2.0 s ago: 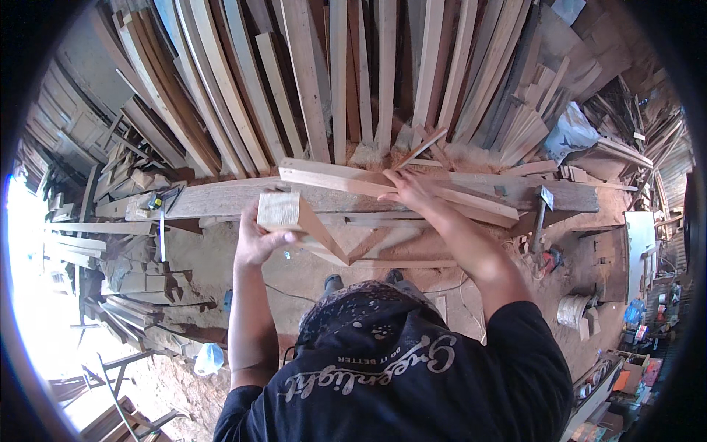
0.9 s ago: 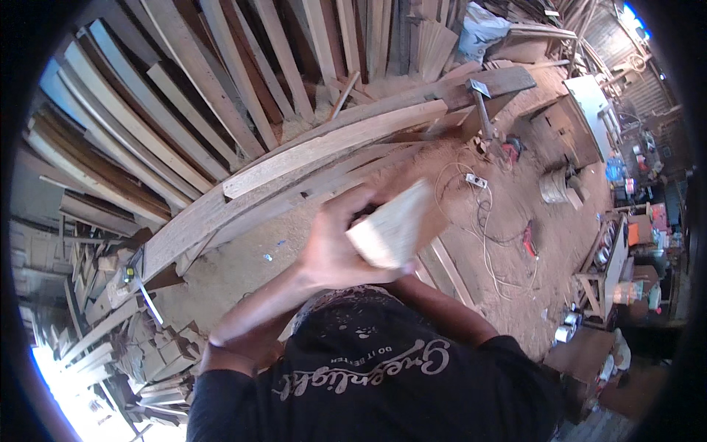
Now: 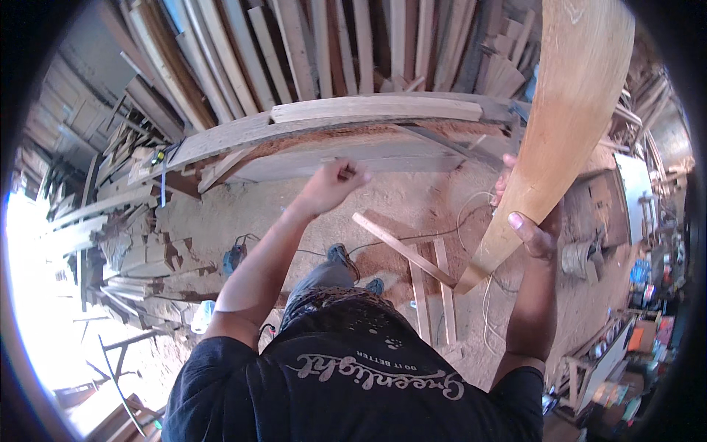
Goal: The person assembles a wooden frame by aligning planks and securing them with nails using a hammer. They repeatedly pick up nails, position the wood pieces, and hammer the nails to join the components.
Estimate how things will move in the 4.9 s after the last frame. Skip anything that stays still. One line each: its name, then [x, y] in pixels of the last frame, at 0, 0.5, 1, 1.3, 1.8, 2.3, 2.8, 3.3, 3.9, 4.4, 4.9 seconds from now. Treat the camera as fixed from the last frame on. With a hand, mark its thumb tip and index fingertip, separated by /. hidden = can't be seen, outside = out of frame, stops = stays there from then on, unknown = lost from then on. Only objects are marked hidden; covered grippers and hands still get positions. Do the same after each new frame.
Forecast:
L-shaped wooden frame piece: [528, 199] [413, 155] [394, 137] [390, 129] [387, 108] stops
long wooden plank: [378, 107] [378, 107] [378, 107] [378, 107] [378, 107] [378, 107] [378, 107] [378, 107] [378, 107] [376, 114] [443, 34]
left hand: [369, 179]/[359, 177] [281, 300]/[285, 294] [286, 251]/[280, 257] [307, 248]/[301, 254] [279, 287]/[280, 291] [223, 329]/[223, 328] [230, 328]/[233, 330] [228, 323]/[229, 324] [211, 318]/[213, 317] [293, 222]/[294, 222] [400, 77]/[386, 68]
right hand: [514, 219]/[514, 160] [421, 176]/[404, 149] [399, 150]/[388, 134] [391, 135]/[393, 124] [399, 148]/[407, 143] [355, 229]/[358, 228] [352, 227]/[357, 230] [356, 241]/[362, 244] [398, 227]/[402, 228] [412, 121]/[415, 102] [450, 86]/[466, 72]

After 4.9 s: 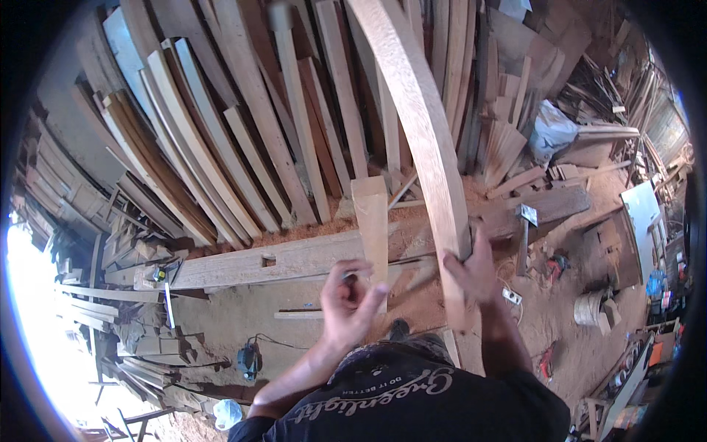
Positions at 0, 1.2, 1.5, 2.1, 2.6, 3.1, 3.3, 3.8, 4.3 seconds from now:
long wooden plank: [436, 177] [238, 219] [227, 210] [230, 189] [232, 191] [235, 197] [239, 196] [246, 193] [266, 188]
hatchet-style hammer with wooden handle: [525, 232] [523, 228] [512, 234] [430, 158] [411, 156] [408, 154] [409, 154] [415, 166] [424, 162]
left hand: [380, 284]/[364, 267] [243, 238]/[225, 234] [237, 234]/[206, 213] [215, 222]/[206, 181] [220, 221]/[212, 182] [211, 223]/[202, 188] [211, 224]/[202, 189] [212, 206]/[211, 177] [278, 139]/[280, 126]
right hand: [444, 252]/[464, 221] [512, 234]/[515, 235] [501, 225]/[509, 218] [398, 158]/[408, 154] [375, 156]/[390, 157] [373, 164]/[387, 165] [376, 161]/[389, 170] [384, 162]/[387, 170] [390, 163]/[395, 166]

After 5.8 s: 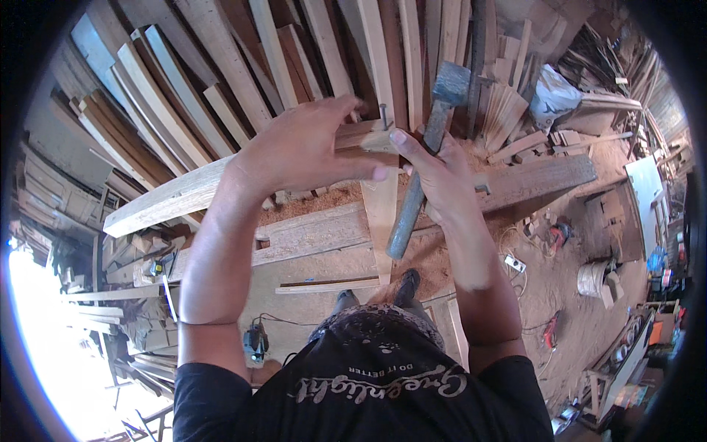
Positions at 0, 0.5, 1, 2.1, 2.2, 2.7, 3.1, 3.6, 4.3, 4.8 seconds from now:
L-shaped wooden frame piece: [381, 223] [381, 223] [362, 221] [375, 219] [379, 220] [380, 219] [381, 216] [380, 219] [381, 223] [389, 230]
long wooden plank: [221, 182] [279, 185] [331, 153] [281, 166] [269, 163] [259, 162] [252, 183] [266, 175] [291, 172] [285, 175]
hatchet-style hammer with wooden handle: [435, 133] [439, 136] [431, 174] [439, 173] [445, 154] [438, 152] [437, 153] [434, 153] [417, 187] [412, 187]
left hand: [375, 159]/[359, 106] [371, 174]/[365, 132] [354, 179]/[358, 130] [368, 177]/[363, 137] [372, 176]/[368, 135] [370, 177]/[368, 130] [360, 176]/[368, 133] [358, 180]/[344, 153] [360, 184]/[348, 155] [356, 182]/[351, 155]
right hand: [395, 130]/[399, 131] [397, 135]/[399, 131] [402, 184]/[410, 169] [396, 170]/[408, 169] [399, 170]/[416, 159] [395, 170]/[415, 157] [396, 169]/[412, 158] [392, 170]/[409, 157] [394, 196]/[408, 169] [386, 186]/[392, 162]

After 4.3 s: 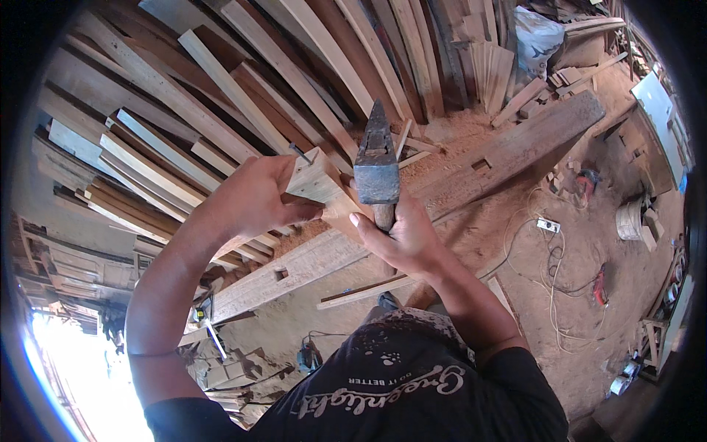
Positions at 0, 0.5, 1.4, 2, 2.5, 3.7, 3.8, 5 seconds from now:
long wooden plank: [249, 227] [244, 231] [229, 243] [227, 244] [234, 240] [214, 234] stops
hatchet-style hammer with wooden handle: [380, 199] [376, 200] [377, 212] [380, 203] [378, 201] [416, 143] [405, 123] [308, 106]
left hand: [315, 217]/[299, 191] [311, 217]/[303, 189] [309, 214]/[285, 195] [306, 214]/[293, 194] stops
right hand: [357, 216]/[366, 183] [348, 207]/[349, 180] [347, 210]/[346, 175] [347, 206]/[346, 175] [345, 206]/[347, 175] [407, 150]/[420, 155] [410, 129]/[418, 133] [358, 121]/[353, 65]

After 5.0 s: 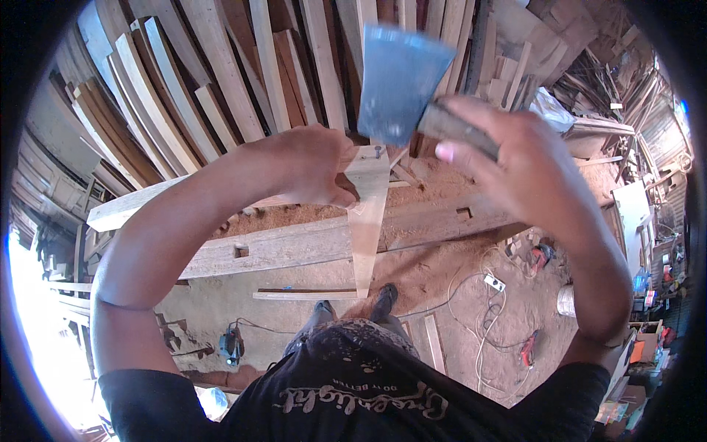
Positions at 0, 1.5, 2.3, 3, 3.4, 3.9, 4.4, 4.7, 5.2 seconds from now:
L-shaped wooden frame piece: [365, 241] [365, 241] [365, 241] [365, 241] [368, 251] [362, 254] [354, 264] [357, 260] [367, 263]
long wooden plank: [226, 188] [226, 181] [231, 179] [242, 188] [236, 186] [231, 169] [229, 162] [204, 174] [218, 164]
hatchet-style hammer with wooden handle: [436, 116] [446, 124] [439, 148] [430, 232] [424, 239] stops
left hand: [346, 206]/[324, 174] [348, 203]/[330, 171] [353, 204]/[333, 173] [344, 204]/[323, 174] [334, 203]/[332, 167] [266, 207]/[245, 167] [274, 205]/[253, 157] [295, 204]/[269, 164] [291, 363]/[285, 363]
right hand: [449, 145]/[453, 98] [461, 155]/[465, 108] [454, 181]/[456, 144] [432, 244]/[427, 225] [373, 206]/[367, 166] [352, 194]/[355, 165] [364, 185]/[366, 160] [378, 175]/[379, 152] [397, 167]/[397, 152]

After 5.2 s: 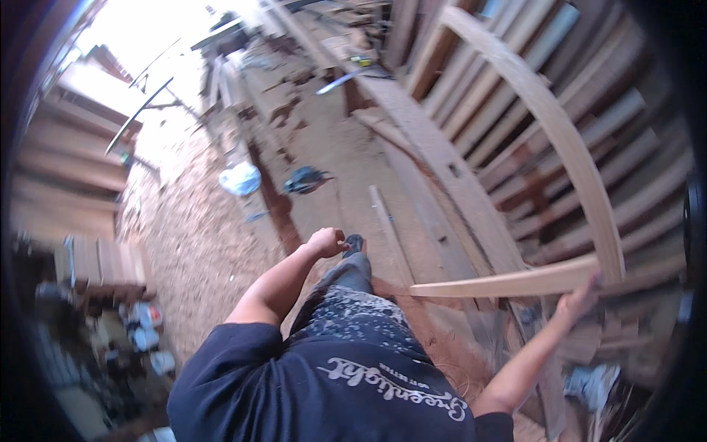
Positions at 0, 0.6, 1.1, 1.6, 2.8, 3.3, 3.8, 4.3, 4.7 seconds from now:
long wooden plank: [563, 133] [570, 156] stops
hatchet-style hammer with wooden handle: [547, 323] [547, 323] [547, 323] [547, 323] [547, 323] [524, 323] [656, 313] [666, 252] [665, 253]
long steel nail: hidden hidden hidden [270, 225] [521, 238] [632, 237] [632, 236] [631, 245] [632, 247]
left hand: [351, 248]/[343, 241] [275, 235]/[275, 239] [275, 219]/[275, 228] [276, 224]/[277, 230] [512, 262]/[512, 260] [629, 245]/[620, 238] [624, 246]/[616, 236] [620, 253]/[616, 239] [581, 253]/[584, 231]
right hand: [594, 275]/[593, 270] [442, 325]/[440, 333] [408, 303]/[409, 309] [406, 308]/[406, 314] [521, 316]/[528, 317] [506, 329]/[507, 334] [635, 318]/[643, 315] [656, 271]/[668, 252] [655, 274]/[668, 257]

